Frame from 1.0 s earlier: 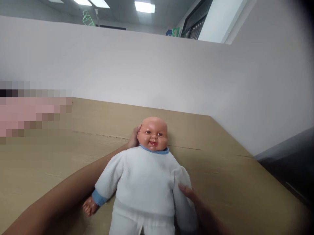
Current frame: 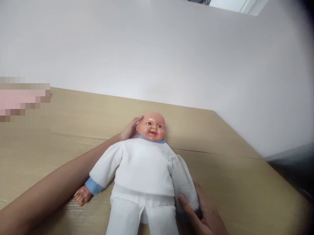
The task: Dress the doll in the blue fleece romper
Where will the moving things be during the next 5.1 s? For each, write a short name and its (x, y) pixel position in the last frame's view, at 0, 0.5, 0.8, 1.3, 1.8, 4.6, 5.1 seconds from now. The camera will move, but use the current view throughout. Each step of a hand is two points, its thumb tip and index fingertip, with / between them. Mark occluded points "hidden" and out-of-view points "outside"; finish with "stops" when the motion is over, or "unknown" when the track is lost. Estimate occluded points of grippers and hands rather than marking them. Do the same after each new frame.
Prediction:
left hand: (145, 116)/(156, 124) (145, 117)/(155, 125) (146, 117)/(157, 126) (146, 117)/(153, 121) (143, 113)/(147, 118) unknown

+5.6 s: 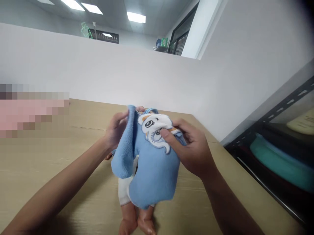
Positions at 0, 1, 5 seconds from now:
blue fleece romper: (150, 159) (142, 157) (147, 174)
left hand: (129, 108)/(142, 111) (147, 144)/(147, 132) (139, 158)/(135, 152)
right hand: (159, 131)/(160, 132) (153, 130)/(153, 129) (142, 159)/(137, 148)

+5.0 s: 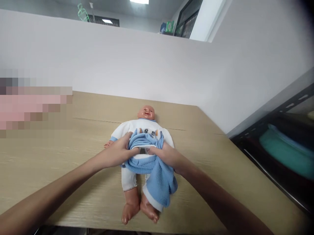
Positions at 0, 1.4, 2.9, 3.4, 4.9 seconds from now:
blue fleece romper: (150, 163) (144, 182) (145, 172) (146, 170) (152, 173)
left hand: (141, 148)/(137, 143) (130, 175)/(126, 159) (122, 159)/(123, 157) (122, 137)/(122, 142) (157, 148)/(157, 146)
right hand: (144, 149)/(140, 139) (140, 179)/(139, 172) unknown

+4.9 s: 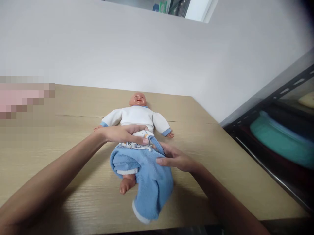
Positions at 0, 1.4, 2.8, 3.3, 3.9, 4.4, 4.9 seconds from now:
blue fleece romper: (145, 172) (141, 165) (142, 157) (145, 163) (150, 175) stops
left hand: (149, 144)/(150, 141) (134, 162)/(144, 156) (142, 156)/(147, 151) (150, 159)/(153, 154) (140, 173)/(148, 158) (143, 173)/(147, 157) (141, 172)/(146, 156)
right hand: (156, 163)/(146, 153) (154, 158)/(145, 155) (151, 151)/(147, 145) (154, 162)/(155, 163) (160, 183)/(159, 171) (160, 181)/(158, 171) (159, 178)/(162, 165)

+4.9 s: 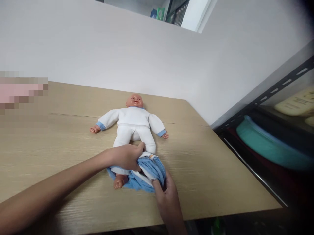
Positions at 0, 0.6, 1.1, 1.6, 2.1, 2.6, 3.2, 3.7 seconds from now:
blue fleece romper: (145, 173) (140, 170) (140, 164) (138, 162) (138, 159) (136, 160) (133, 149) (134, 145)
left hand: (136, 171)/(142, 156) (141, 163)/(145, 154) (137, 163)/(137, 163) (128, 174)/(140, 165) (136, 162)/(142, 154) (123, 158)/(126, 149) (123, 129)/(118, 132) (124, 123)/(120, 128)
right hand: (154, 177)/(157, 165) (147, 174)/(155, 162) (155, 168)/(152, 159) (152, 168)/(151, 156) (155, 162)/(151, 157) (152, 151)/(153, 149) (146, 130)/(148, 135) (147, 126)/(150, 131)

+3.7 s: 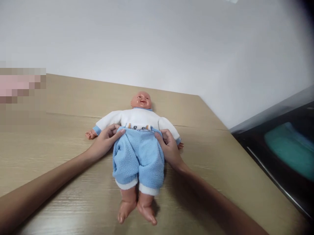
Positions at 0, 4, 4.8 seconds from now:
baby doll in white outfit: (139, 133) (138, 139) (138, 137)
left hand: (126, 130)/(122, 134) (118, 124)/(122, 124) (124, 112)/(122, 117)
right hand: (155, 133)/(157, 138) (166, 131)/(156, 137) (156, 123)/(157, 125)

